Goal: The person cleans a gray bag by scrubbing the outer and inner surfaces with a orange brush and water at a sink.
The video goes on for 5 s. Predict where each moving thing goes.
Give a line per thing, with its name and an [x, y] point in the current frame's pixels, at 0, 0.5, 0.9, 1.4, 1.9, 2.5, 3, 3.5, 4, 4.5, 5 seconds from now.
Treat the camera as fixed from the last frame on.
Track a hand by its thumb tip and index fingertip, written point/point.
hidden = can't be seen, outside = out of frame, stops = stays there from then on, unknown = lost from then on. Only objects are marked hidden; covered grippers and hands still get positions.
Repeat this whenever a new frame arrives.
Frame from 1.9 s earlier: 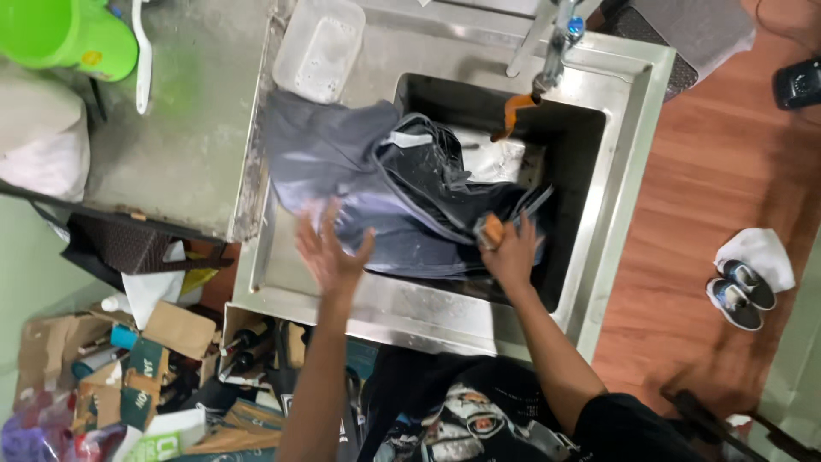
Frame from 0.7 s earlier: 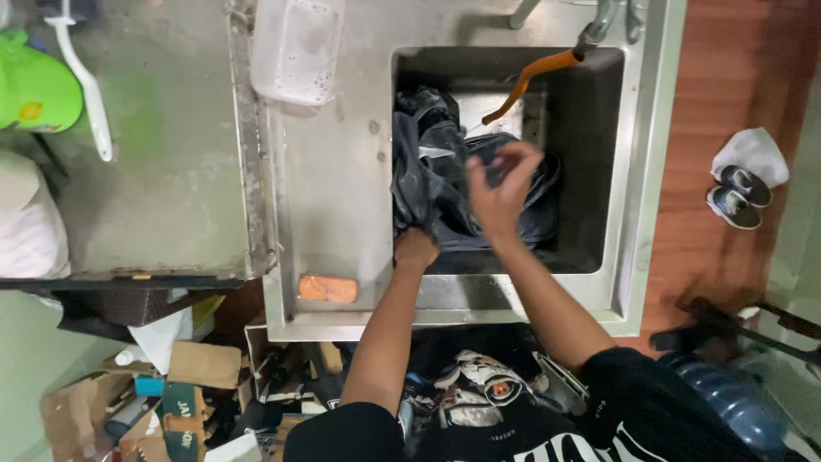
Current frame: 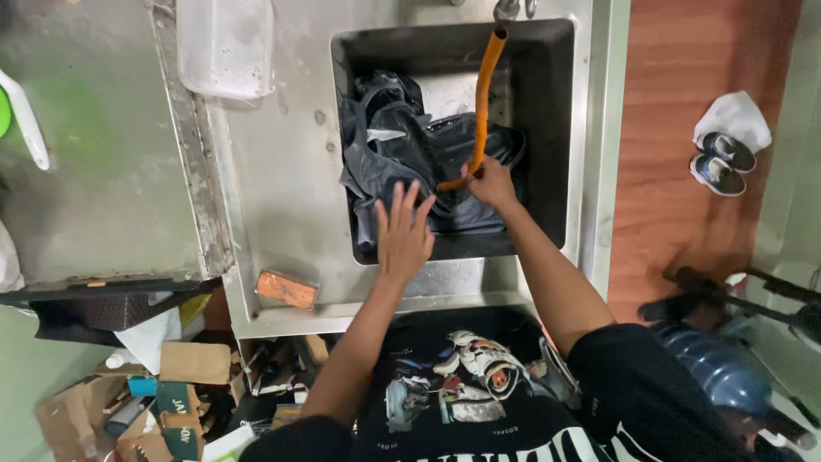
orange hose: [482, 115] [491, 132] [488, 133] [507, 120] [518, 113] [498, 123] [507, 111] [512, 106] [515, 98] [510, 100] [505, 102]
left hand: [423, 227]/[427, 200] [413, 210]/[400, 218] [419, 224]/[419, 218] [419, 222]/[420, 214] [422, 216]/[431, 202] [402, 230]/[395, 222] [395, 178]/[387, 161] [401, 180]/[389, 171] [402, 186]/[393, 176] [404, 190]/[395, 178] [406, 192]/[398, 179]
right hand: [463, 177]/[465, 167] [452, 212]/[460, 207] [457, 218]/[464, 207] [513, 207]/[518, 197] [528, 197]/[532, 187] [468, 190]/[476, 184] [464, 178]/[472, 174] [459, 166]/[466, 166] [474, 162]/[480, 162] [489, 162]/[491, 162] [488, 160]/[490, 160]

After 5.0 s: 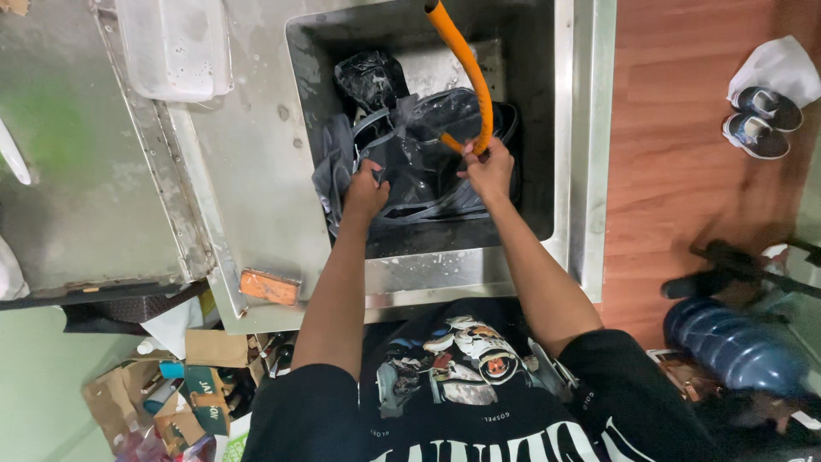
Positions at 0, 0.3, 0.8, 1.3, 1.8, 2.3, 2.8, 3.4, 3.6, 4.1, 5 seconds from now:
gray bag: [408, 148] [409, 146] [408, 150] [407, 151] [406, 153] [406, 156] [406, 160] [405, 169] stops
orange hose: [480, 83] [474, 81] [493, 60] [479, 63] [486, 84] [476, 106] [458, 135] [468, 145] [499, 148] [516, 165] [418, 143]
left hand: [387, 183]/[379, 170] [387, 183]/[380, 170] [399, 202]/[396, 188] [408, 214]/[402, 198] [407, 216]/[404, 202] [386, 220]/[401, 200] [368, 200]/[383, 178] [423, 228]/[421, 220] [454, 248]/[447, 242] [482, 262]/[454, 235] [382, 268]/[331, 274]
right hand: [464, 149]/[466, 148] [468, 149]/[468, 150] [512, 125]/[508, 128] [517, 134]/[515, 125] [504, 151]/[501, 145] [474, 178]/[477, 169] [440, 202]/[442, 194] [455, 213]/[456, 202] [490, 214]/[490, 204] [501, 237]/[505, 226] [362, 233]/[368, 223]

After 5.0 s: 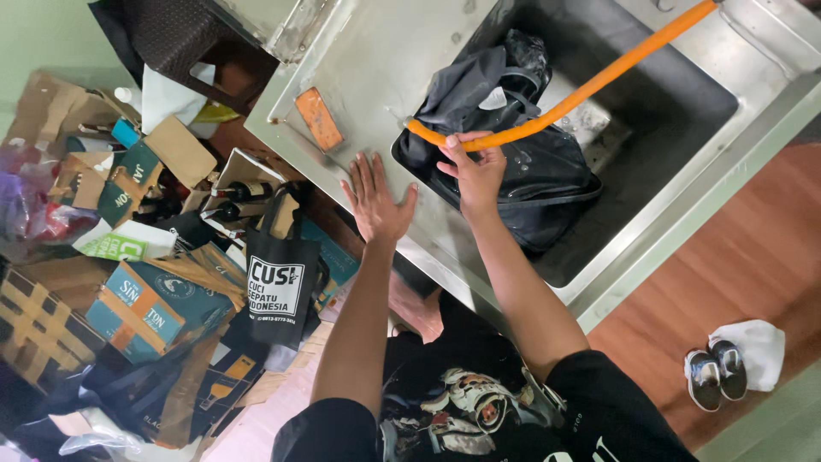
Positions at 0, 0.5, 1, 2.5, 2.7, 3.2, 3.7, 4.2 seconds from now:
orange hose: [564, 107] [559, 93] [581, 117] [616, 151] [629, 156] [622, 143] [623, 145] [624, 135]
left hand: [416, 189]/[375, 154] [420, 184]/[384, 142] [424, 47]/outside [480, 110]/[483, 79] [470, 177]/[476, 154] [472, 169]/[468, 153] [469, 166]/[465, 150] [453, 153]/[452, 132]
right hand: [450, 135]/[459, 135] [447, 110]/[456, 106] [463, 115]/[472, 120] [513, 151]/[523, 156] [525, 165]/[537, 167] [534, 152]/[538, 152] [543, 156]/[544, 155] [552, 151]/[557, 151]

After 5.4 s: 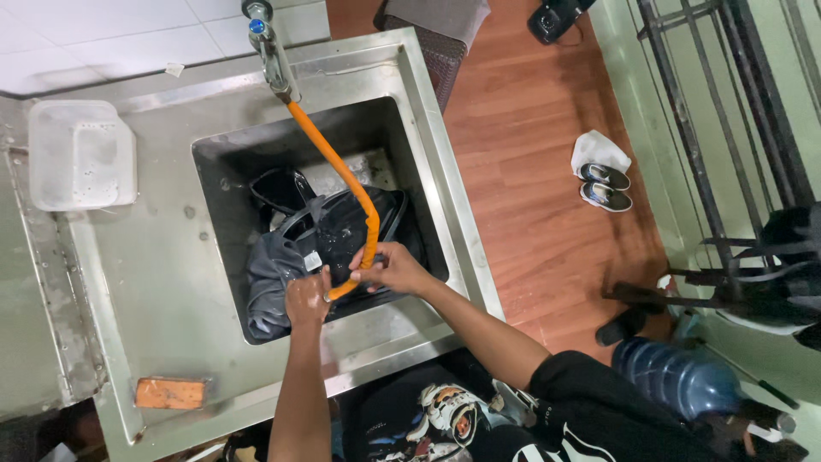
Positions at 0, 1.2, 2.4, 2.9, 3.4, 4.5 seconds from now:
orange hose: [359, 193] [360, 172] [368, 173] [364, 181] [364, 196] [364, 174]
left hand: [329, 268]/[322, 291] [333, 290]/[328, 296] [328, 297]/[328, 304] [328, 296]/[327, 301] [328, 301]/[301, 279] [324, 302]/[304, 279]
right hand: [353, 275]/[353, 262] [390, 246]/[391, 234] [356, 225]/[357, 218] [343, 240]/[346, 231] [348, 258]/[350, 246] [368, 229]/[365, 235]

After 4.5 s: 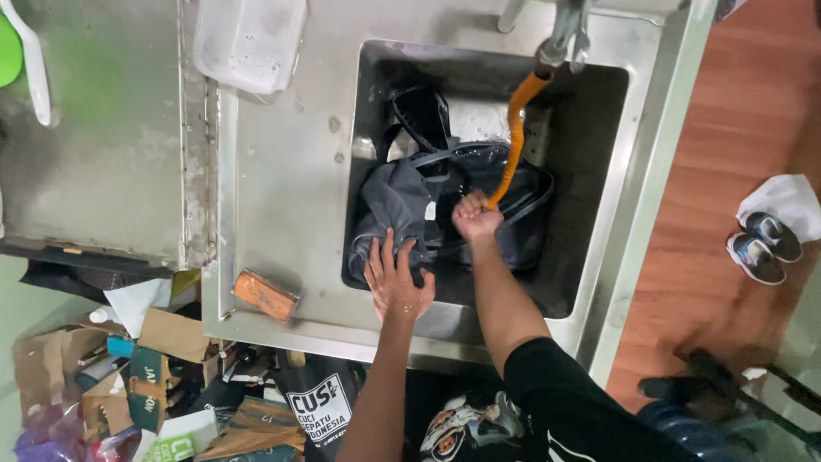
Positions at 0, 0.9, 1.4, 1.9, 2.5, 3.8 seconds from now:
gray bag: [439, 205] [399, 276] [388, 259] [378, 243] [416, 253] [354, 236]
orange hose: [516, 135] [505, 121] [505, 121] [505, 121] [505, 121] [490, 96]
left hand: [423, 271]/[413, 240] [349, 361]/[306, 330] [309, 446]/[229, 323] [342, 317]/[322, 288] [310, 270]/[278, 239] [271, 298]/[200, 278]
right hand: [488, 197]/[484, 203] [463, 227]/[469, 196] unknown

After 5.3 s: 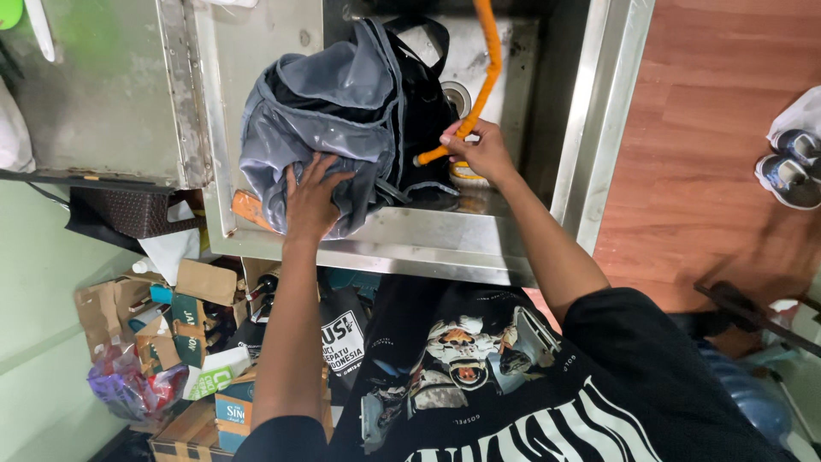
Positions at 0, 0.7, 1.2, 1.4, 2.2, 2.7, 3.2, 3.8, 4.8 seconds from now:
gray bag: [340, 126] [346, 129] [340, 128] [341, 130] [349, 131] [358, 132] [362, 146] [355, 135] [235, 140]
orange hose: [493, 71] [492, 71] [493, 64] [490, 63] outside outside outside outside hidden
yellow brush with black bristles: [468, 173] [468, 173] [468, 173] [468, 173] [468, 182] [473, 87] [443, 36] [468, 118] [225, 103]
left hand: [327, 204]/[353, 179] [328, 206]/[346, 191] [325, 200]/[339, 190] [324, 201]/[339, 171] [332, 207]/[338, 186] [344, 214]/[346, 188] [353, 230]/[351, 204] [337, 202]/[349, 190] [200, 86]/[213, 91]
right hand: [440, 136]/[446, 129] [466, 131]/[472, 122] [434, 113]/[437, 113] [444, 122]/[449, 119] [458, 182]/[476, 153] [470, 98]/[486, 92] [430, 56]/[449, 61] [442, 139]/[460, 141] [254, 104]/[257, 64]

